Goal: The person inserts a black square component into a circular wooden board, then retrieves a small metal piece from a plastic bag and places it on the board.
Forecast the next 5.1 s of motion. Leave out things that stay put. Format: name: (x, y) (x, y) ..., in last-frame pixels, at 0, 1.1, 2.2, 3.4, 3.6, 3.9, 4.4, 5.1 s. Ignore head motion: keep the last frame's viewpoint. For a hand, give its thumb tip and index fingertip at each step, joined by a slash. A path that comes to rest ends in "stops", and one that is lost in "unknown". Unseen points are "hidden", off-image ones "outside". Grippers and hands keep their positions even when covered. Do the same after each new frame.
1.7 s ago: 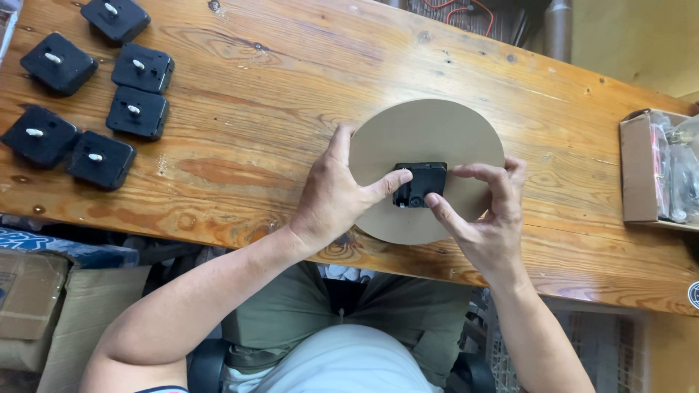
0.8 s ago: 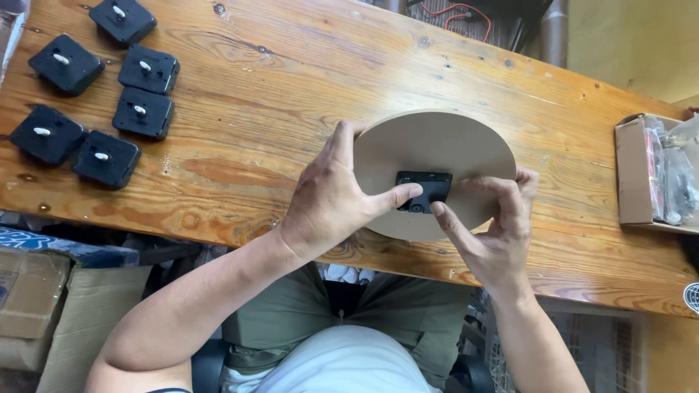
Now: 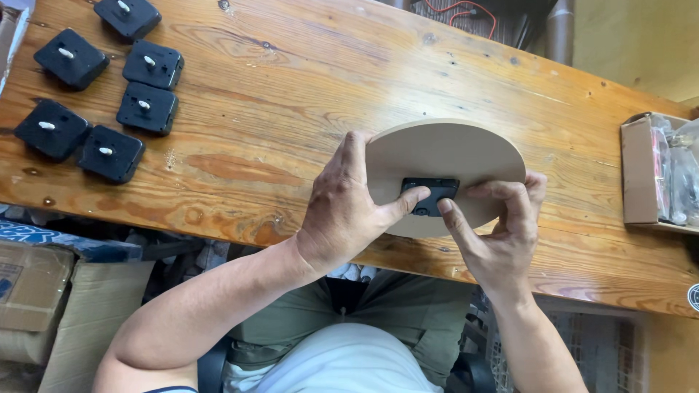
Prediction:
round wooden board: (444, 178) (470, 219) (435, 202) (434, 210) (435, 212) (436, 210) (438, 199) (445, 210)
left hand: (425, 195)/(372, 147) (415, 208)/(385, 192) (387, 209)/(400, 198) (396, 209)/(398, 204) (399, 208)/(394, 204) (403, 207)/(393, 206) (410, 206)/(407, 195) (409, 247)/(417, 229)
right hand: (443, 205)/(474, 197) (512, 247)/(583, 251) (463, 254)/(457, 261) (466, 227)/(472, 208) (467, 221)/(470, 207) (467, 216)/(470, 209) (465, 212)/(469, 206) (471, 233)/(481, 208)

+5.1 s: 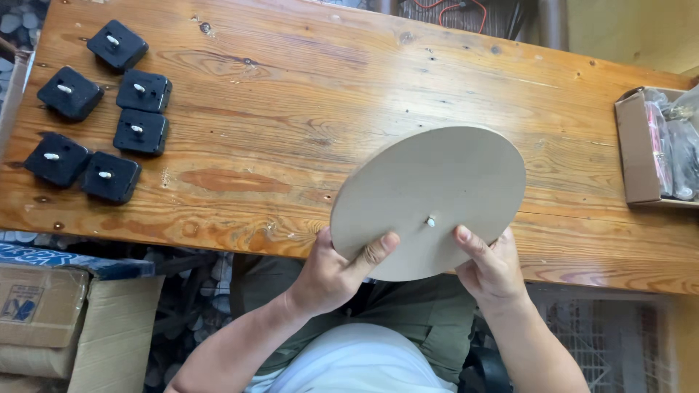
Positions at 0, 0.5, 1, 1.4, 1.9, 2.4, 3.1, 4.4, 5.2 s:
round wooden board: (428, 203) (428, 204) (434, 208) (429, 205) (435, 214) (425, 209) (418, 205) (410, 188) (410, 182)
left hand: (391, 242)/(397, 224) (404, 244)/(402, 207) (405, 250)/(401, 209) (404, 245)/(401, 209) (406, 248)/(408, 211) (400, 245)/(404, 203) (397, 235)/(392, 230) (391, 206)/(379, 218) (393, 207)/(388, 219)
right hand: (459, 224)/(466, 199) (434, 226)/(454, 219) (426, 226)/(450, 221) (442, 211)/(452, 205) (443, 216)/(450, 215) (441, 224)/(448, 222) (443, 215)/(441, 207) (432, 217)/(418, 209) (431, 220)/(417, 207)

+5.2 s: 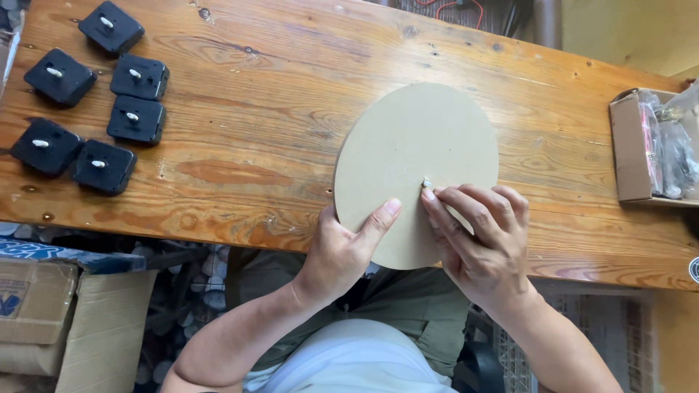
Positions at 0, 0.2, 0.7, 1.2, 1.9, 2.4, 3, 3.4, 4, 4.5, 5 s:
round wooden board: (416, 176) (417, 176) (413, 175) (412, 175) (434, 190) (435, 196) (437, 203) (437, 211) (438, 225) (435, 209) (433, 208)
left hand: (399, 200)/(392, 213) (397, 202)/(393, 207) (398, 199)/(384, 207) (397, 173)/(382, 165) (393, 201)/(393, 188) (403, 224)/(399, 182) (398, 256)/(403, 207) (394, 269)/(403, 231) (397, 265)/(410, 224) (387, 259)/(402, 220) (401, 261)/(406, 229)
right hand: (436, 214)/(422, 200) (433, 211)/(420, 200) (431, 211)/(417, 193) (462, 174)/(502, 127) (492, 202)/(482, 188) (453, 215)/(546, 119) (453, 220)/(530, 137) (448, 229)/(524, 152) (446, 239)/(519, 178) (449, 226)/(508, 145) (447, 223)/(498, 156)

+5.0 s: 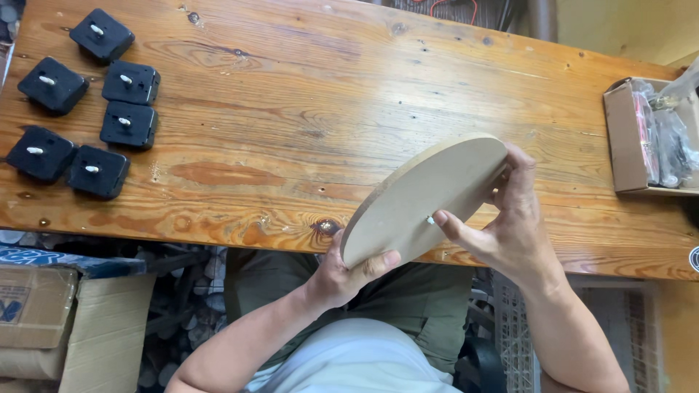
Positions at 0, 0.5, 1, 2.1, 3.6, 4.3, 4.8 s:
round wooden board: (425, 203) (426, 195) (408, 178) (411, 182) (411, 159) (423, 159) (422, 159)
left hand: (394, 256)/(399, 224) (399, 253)/(402, 217) (376, 196)/(385, 174) (378, 197)/(389, 176) (382, 149)/(362, 141) (399, 153)/(361, 126) (416, 176)/(417, 163)
right hand: (439, 217)/(488, 149) (443, 208)/(493, 151) (438, 193)/(436, 177) (437, 205)/(421, 189) (458, 168)/(470, 141) (464, 173)/(485, 144) (446, 184)/(438, 168)

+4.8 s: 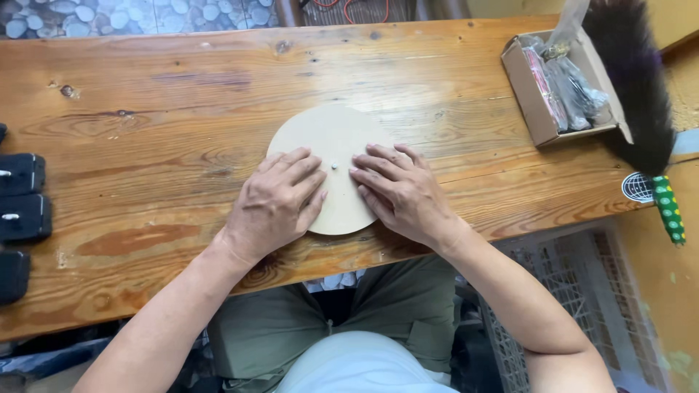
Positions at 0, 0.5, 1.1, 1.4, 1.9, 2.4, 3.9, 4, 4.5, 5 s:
clear plastic bag of small metal pieces: (566, 28) (566, 28) (566, 28) (566, 28) (566, 28) (566, 28) (596, 25) (597, 19) (594, 27) (633, 25)
left hand: (327, 190)/(326, 176) (329, 192)/(326, 177) (323, 192)/(325, 173) (323, 192)/(327, 176) (322, 192)/(330, 176) (323, 194)/(334, 178) (332, 193)/(320, 185) (333, 194)/(319, 186) (391, 140)/(369, 136) (592, 67)/(603, 7)
right hand: (360, 189)/(348, 176) (359, 189)/(349, 175) (366, 189)/(343, 175) (364, 188)/(341, 176) (359, 188)/(341, 175) (360, 188)/(346, 174) (624, 12)/(623, 14) (629, 7)/(627, 3) (618, 16)/(619, 24) (637, 16)/(635, 20)

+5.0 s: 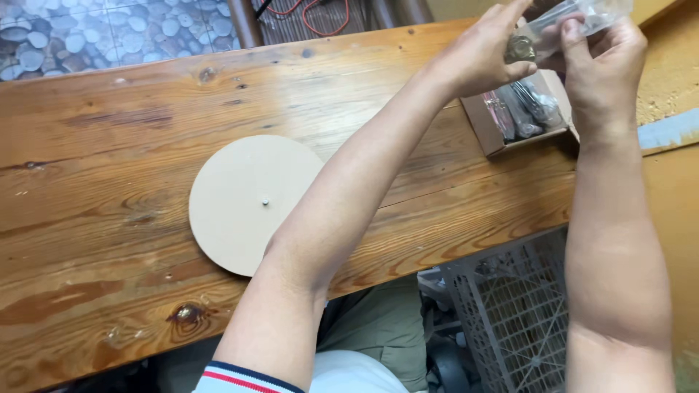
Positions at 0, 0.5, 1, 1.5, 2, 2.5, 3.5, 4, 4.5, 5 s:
clear plastic bag of small metal pieces: (562, 26) (575, 63) (543, 123) (518, 152) (512, 158) (508, 157) (501, 148) stops
left hand: (530, 71)/(534, 7) (519, 95)/(521, 70) (477, 131)/(487, 109) (458, 159)/(467, 134) (457, 165)/(460, 152) (459, 161)/(464, 147) (464, 161)/(467, 153) (467, 159)/(468, 152) (466, 157)/(469, 144) (469, 159)/(472, 146)
right hand: (564, 17)/(563, 21) (574, 72)/(604, 48) (604, 111)/(624, 120) (579, 150)/(579, 154) (539, 175)/(532, 159) (522, 171)/(523, 159) (517, 149)/(513, 143) (516, 150)/(514, 144) (506, 155)/(512, 148) (498, 153)/(499, 154)

